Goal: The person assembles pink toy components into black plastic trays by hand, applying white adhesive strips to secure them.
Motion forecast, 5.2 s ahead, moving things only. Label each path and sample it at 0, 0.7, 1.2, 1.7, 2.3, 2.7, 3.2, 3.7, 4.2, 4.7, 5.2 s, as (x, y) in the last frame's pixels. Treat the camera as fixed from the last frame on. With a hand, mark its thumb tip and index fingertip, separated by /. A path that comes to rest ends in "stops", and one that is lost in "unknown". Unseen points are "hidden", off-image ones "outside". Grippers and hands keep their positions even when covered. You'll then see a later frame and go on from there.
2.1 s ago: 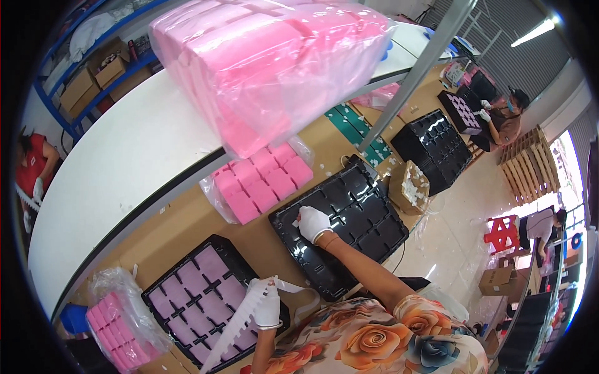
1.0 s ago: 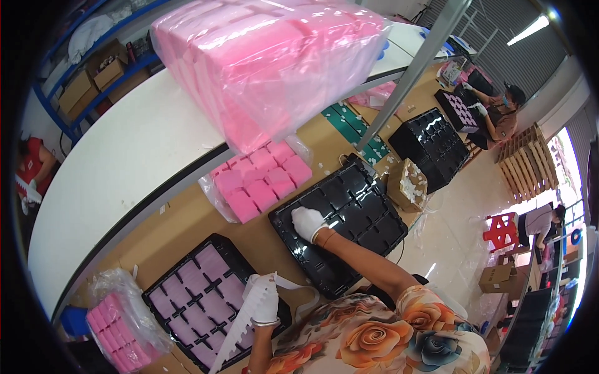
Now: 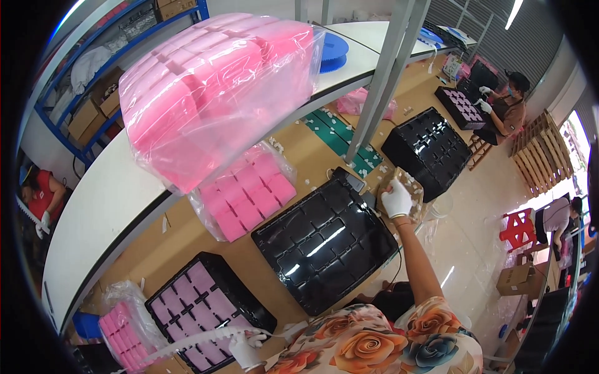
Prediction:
pink foam grid sheet: (248, 194) (260, 204) (258, 198) (309, 221) (325, 240) (327, 239) (332, 241) (327, 244) (322, 251) (325, 247) (332, 239)
left hand: (239, 331)/(244, 331) (234, 245)/(232, 236) (219, 220)/(220, 214) (284, 271)/(284, 265) (306, 299)/(308, 295) (308, 298)/(309, 294) (307, 303)/(311, 293) (303, 219)/(306, 213) (286, 236)/(283, 228) (264, 240)/(264, 240) (297, 259)/(298, 254)
right hand: (388, 188)/(391, 189) (281, 167)/(281, 157) (299, 170)/(295, 165) (365, 222)/(362, 221) (383, 248)/(381, 247) (384, 254)/(381, 252) (397, 253)/(391, 245) (317, 209)/(310, 204) (329, 196)/(325, 192) (335, 194)/(334, 188) (329, 242)/(325, 235)

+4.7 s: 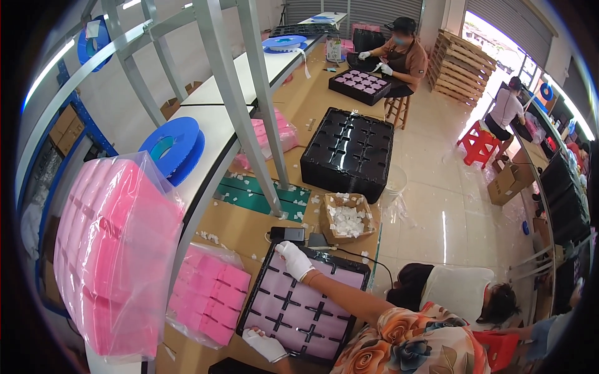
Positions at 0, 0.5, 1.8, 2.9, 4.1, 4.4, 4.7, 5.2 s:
pink foam grid sheet: (305, 305) (304, 299) (303, 303) (300, 300) (302, 302) (281, 326) outside outside
black plastic tray: (305, 306) (305, 306) (305, 306) (305, 306) (304, 300) (283, 323) outside outside
left hand: (251, 329)/(252, 329) (287, 331)/(284, 327) (314, 342)/(311, 336) (316, 317)/(310, 315) (287, 334)/(277, 338) (270, 373)/(246, 372) outside outside
right hand: (283, 255)/(278, 251) (303, 304)/(296, 300) (328, 302)/(324, 298) (344, 275)/(341, 270) (356, 256)/(355, 249) (348, 274)/(343, 270) (307, 359)/(287, 355) outside/(285, 372)

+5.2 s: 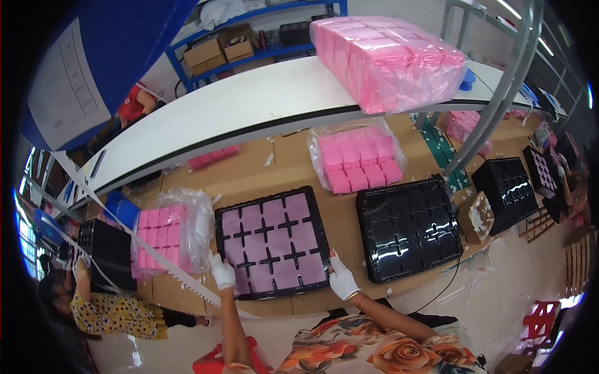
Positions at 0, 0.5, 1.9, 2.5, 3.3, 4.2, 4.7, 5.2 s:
white adhesive strip: (178, 273) (204, 262) (294, 223) (303, 239) (317, 257) (328, 260) (313, 258) (300, 256)
left hand: (227, 262)/(219, 251) (236, 282)/(232, 268) (379, 249)/(375, 252) (377, 246)/(369, 252) (353, 246)/(344, 253) (361, 243)/(352, 249) (359, 241)/(353, 245) (364, 246)/(359, 248)
right hand: (332, 270)/(334, 250) (327, 283)/(327, 276) (398, 269)/(390, 258) (391, 253)/(393, 251) (429, 199)/(427, 201) (428, 199)/(428, 200) (429, 213)/(430, 214) (380, 249)/(378, 243)

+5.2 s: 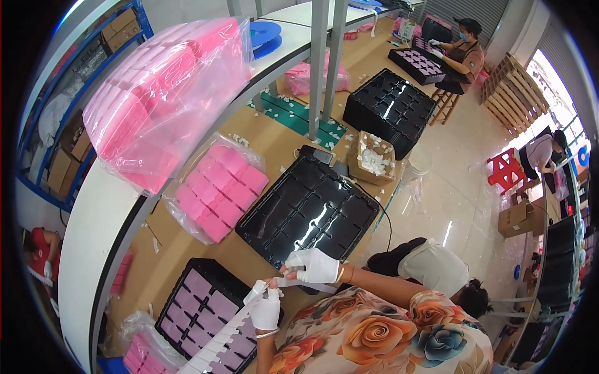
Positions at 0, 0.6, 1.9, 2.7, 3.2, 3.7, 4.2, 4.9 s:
white adhesive strip: (234, 325) (229, 312) (234, 310) (227, 317) (225, 319) (226, 319) (225, 317) (223, 333)
small white adhesive tab: hidden (315, 246) hidden hidden (357, 212) stops
left hand: (275, 280)/(274, 283) (262, 278)/(263, 285) (261, 280)/(260, 287) (262, 285)/(260, 289) (262, 283)/(261, 288) (262, 284)/(261, 287) (259, 282)/(258, 286) (266, 286)/(264, 290)
right hand: (292, 274)/(286, 270) (321, 246)/(319, 244) (356, 221)/(358, 218) (354, 217)/(355, 217) (362, 210)/(361, 210) (360, 212)/(362, 211) (362, 212)/(368, 208) (293, 281)/(290, 278)

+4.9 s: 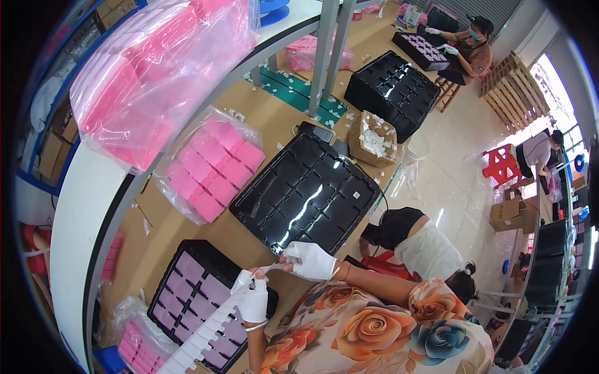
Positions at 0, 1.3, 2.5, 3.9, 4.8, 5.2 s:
white adhesive strip: (217, 320) (229, 330) (210, 334) hidden (200, 349) (197, 337)
left hand: (261, 269)/(260, 273) (272, 279)/(270, 285) (272, 280)/(267, 284) (336, 204)/(337, 201) (267, 316)/(260, 309) (262, 293)/(257, 297)
right hand: (289, 264)/(286, 260) (312, 245)/(315, 243) (311, 245)/(312, 243) (356, 264)/(351, 263) (277, 316)/(269, 305) (274, 298)/(272, 290)

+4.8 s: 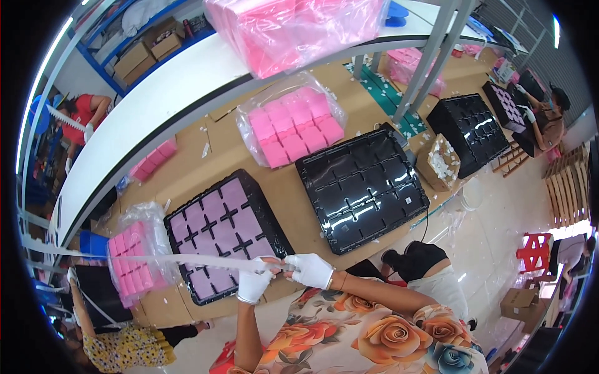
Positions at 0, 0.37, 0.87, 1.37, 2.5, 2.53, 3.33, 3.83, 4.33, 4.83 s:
white adhesive strip: (201, 261) (208, 247) (206, 259) (218, 264) (214, 266) (213, 266) (203, 266) stops
left hand: (278, 271)/(275, 261) (286, 247)/(278, 249) (275, 241)/(269, 245) (282, 241)/(276, 245) (280, 240)/(276, 243) (280, 241)/(276, 245) (300, 207)/(300, 198) (307, 174)/(310, 171) stops
right hand: (287, 274)/(285, 262) (295, 255)/(296, 249) (324, 181)/(325, 185) (327, 177)/(334, 176) (307, 185)/(308, 186) (309, 186)/(311, 189) (350, 227)/(354, 229) (354, 251)/(355, 248) stops

